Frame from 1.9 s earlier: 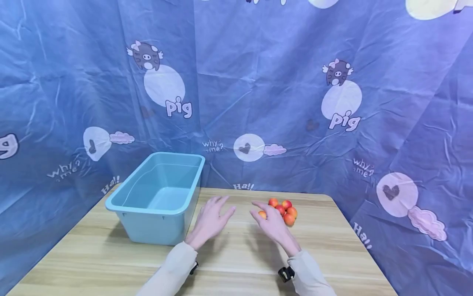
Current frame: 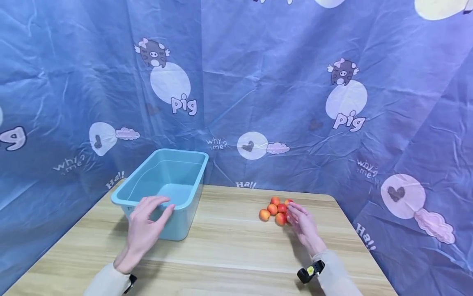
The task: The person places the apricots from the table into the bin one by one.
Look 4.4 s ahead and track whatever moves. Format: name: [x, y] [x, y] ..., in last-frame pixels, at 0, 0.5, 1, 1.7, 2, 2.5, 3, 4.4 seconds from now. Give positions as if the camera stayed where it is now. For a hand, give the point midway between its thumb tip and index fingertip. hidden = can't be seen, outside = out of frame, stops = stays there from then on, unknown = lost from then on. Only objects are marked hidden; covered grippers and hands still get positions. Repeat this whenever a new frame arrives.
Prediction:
orange-red apricot: [294, 211] [294, 211] [294, 211] [294, 211] [294, 211] [297, 211] [300, 209] [265, 186]
left hand: [175, 205] [163, 210] [163, 211] [169, 214] [171, 214] [168, 213] stops
right hand: [294, 207] [306, 206] [307, 205] [300, 210] [297, 211] [298, 213] [303, 209] [269, 185]

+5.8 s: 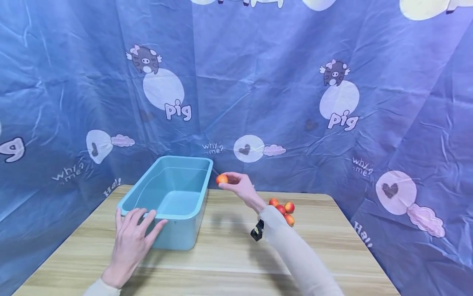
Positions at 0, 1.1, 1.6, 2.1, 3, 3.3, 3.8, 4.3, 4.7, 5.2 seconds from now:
orange-red apricot: [222, 180] [195, 173] [185, 176] [182, 182] [188, 205] stops
right hand: [224, 181] [195, 174] [184, 177] [182, 183] [185, 176] [189, 172] [201, 169] [207, 176] [220, 181] [239, 186]

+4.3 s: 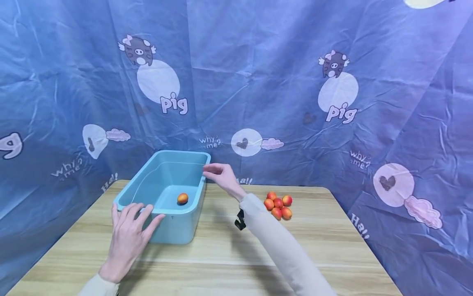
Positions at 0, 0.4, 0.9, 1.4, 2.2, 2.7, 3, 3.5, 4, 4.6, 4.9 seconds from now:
orange-red apricot: [287, 201] [287, 201] [287, 201] [287, 201] [287, 201] [287, 201] [287, 201] [287, 200] [290, 203] [291, 192] [288, 190]
right hand: [206, 172] [218, 177] [238, 182] [264, 182] [295, 186] [296, 193] [293, 197] [288, 202] [289, 207] [292, 194] [289, 191]

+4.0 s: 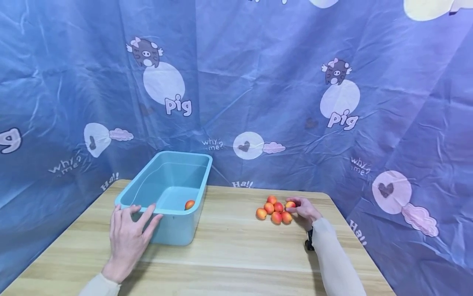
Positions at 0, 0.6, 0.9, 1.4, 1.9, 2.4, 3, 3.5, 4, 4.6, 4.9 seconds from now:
orange-red apricot: [290, 206] [292, 196] [289, 194] [275, 191] [264, 190] [249, 189] [241, 186] [231, 180] [221, 177] [210, 168] [204, 165]
right hand: [290, 211] [293, 198] [290, 195] [278, 194] [266, 194] [251, 192] [242, 188] [233, 180] [222, 179] [211, 169] [205, 166]

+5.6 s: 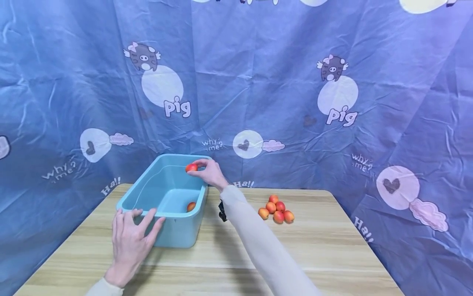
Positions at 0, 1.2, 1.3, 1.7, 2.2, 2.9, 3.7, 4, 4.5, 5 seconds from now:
orange-red apricot: [192, 169] [185, 167] [185, 165] [185, 165] [185, 177] [178, 202] stops
right hand: [192, 170] [190, 169] [190, 168] [191, 166] [193, 164] [197, 164] [207, 173] [212, 177] [224, 184] [243, 190]

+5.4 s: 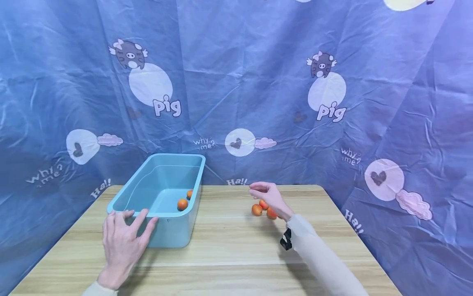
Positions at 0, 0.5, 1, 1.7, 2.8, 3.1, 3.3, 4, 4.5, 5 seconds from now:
orange-red apricot: [281, 212] [281, 212] [281, 212] [283, 212] [281, 194] [270, 191] [263, 190] [243, 187] [231, 185] [220, 181]
right hand: [254, 191] [270, 199] [284, 207] [284, 215] [283, 196] [273, 193] [267, 191] [246, 190] [235, 187] [222, 182]

